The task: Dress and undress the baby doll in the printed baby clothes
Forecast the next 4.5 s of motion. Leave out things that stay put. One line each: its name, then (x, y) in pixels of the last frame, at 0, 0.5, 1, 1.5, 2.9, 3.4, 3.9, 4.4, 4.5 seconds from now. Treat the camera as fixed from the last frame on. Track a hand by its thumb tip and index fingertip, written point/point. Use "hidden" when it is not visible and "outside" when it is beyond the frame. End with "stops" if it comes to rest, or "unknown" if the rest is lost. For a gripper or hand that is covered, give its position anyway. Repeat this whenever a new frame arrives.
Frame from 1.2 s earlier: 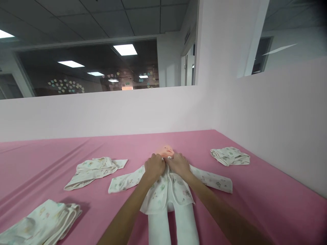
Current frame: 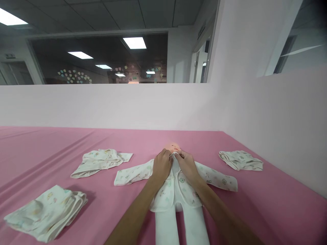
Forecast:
left hand: (170, 156)/(171, 159) (169, 159)/(171, 160) (170, 159)/(173, 158) (169, 159)/(170, 155) (168, 163)/(169, 158) (168, 168)/(167, 173) (169, 168)/(168, 171) (171, 165)/(174, 167) (171, 167)/(174, 169)
right hand: (176, 153)/(174, 159) (174, 157)/(171, 161) (175, 160)/(169, 163) (175, 162)/(170, 166) (175, 166)/(173, 161) (182, 167)/(181, 170) (181, 167)/(178, 166) (182, 165)/(177, 163) (182, 165)/(177, 163)

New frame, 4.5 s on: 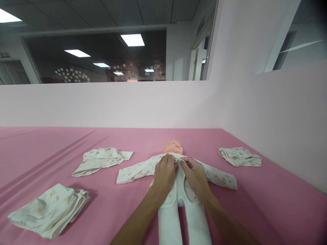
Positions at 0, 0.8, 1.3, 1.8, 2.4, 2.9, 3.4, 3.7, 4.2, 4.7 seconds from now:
printed baby shirt: (180, 176) (177, 175) (175, 176) (174, 177) (177, 165) (178, 162) stops
left hand: (171, 164)/(174, 166) (172, 167)/(175, 169) (173, 161)/(175, 166) (174, 160)/(174, 168) (171, 184)/(175, 185) (164, 178)/(170, 182) (169, 170)/(174, 169) (169, 166)/(172, 169) (175, 175)/(180, 177) (175, 173)/(180, 174)
right hand: (182, 161)/(177, 160) (178, 168)/(173, 160) (179, 172)/(171, 162) (177, 172)/(173, 164) (179, 177)/(180, 176) (191, 169)/(188, 175) (195, 175)/(189, 178) (193, 170)/(188, 173) (188, 169)/(182, 169) (187, 173)/(182, 177)

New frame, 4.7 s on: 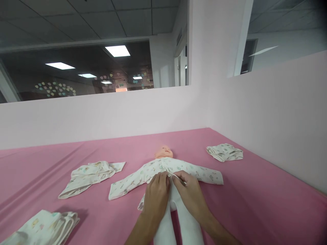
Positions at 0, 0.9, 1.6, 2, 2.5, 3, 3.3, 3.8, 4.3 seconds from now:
printed baby shirt: (168, 168) (167, 169) (166, 169) (166, 169) (167, 168) (165, 175) (165, 174) (168, 164) (167, 169)
left hand: (164, 179)/(169, 179) (164, 184)/(170, 183) (166, 181)/(169, 184) (167, 183)/(170, 187) (167, 185)/(171, 187) (148, 199)/(151, 195) (139, 190)/(146, 187) (150, 162)/(148, 165) (146, 182)/(146, 186)
right hand: (174, 177)/(171, 182) (172, 182)/(167, 185) (170, 177)/(168, 177) (170, 179)/(168, 182) (175, 181)/(170, 183) (180, 203)/(174, 190) (191, 194)/(186, 197) (187, 160)/(190, 166) (212, 164)/(212, 169)

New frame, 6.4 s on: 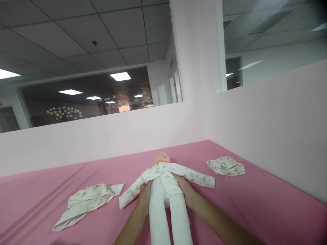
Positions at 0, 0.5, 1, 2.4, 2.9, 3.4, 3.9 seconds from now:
printed baby shirt: (163, 175) (139, 192) (116, 208) stops
baby doll: (165, 191) (161, 221) outside stops
printed baby pants: (226, 166) (226, 166) (224, 164) (167, 192) (172, 243) (189, 204) outside

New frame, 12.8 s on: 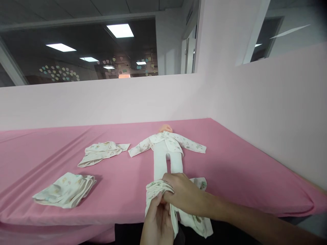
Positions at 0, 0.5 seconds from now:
printed baby pants: (177, 204) (176, 191)
left hand: (162, 192)/(164, 188) (157, 198)/(156, 189)

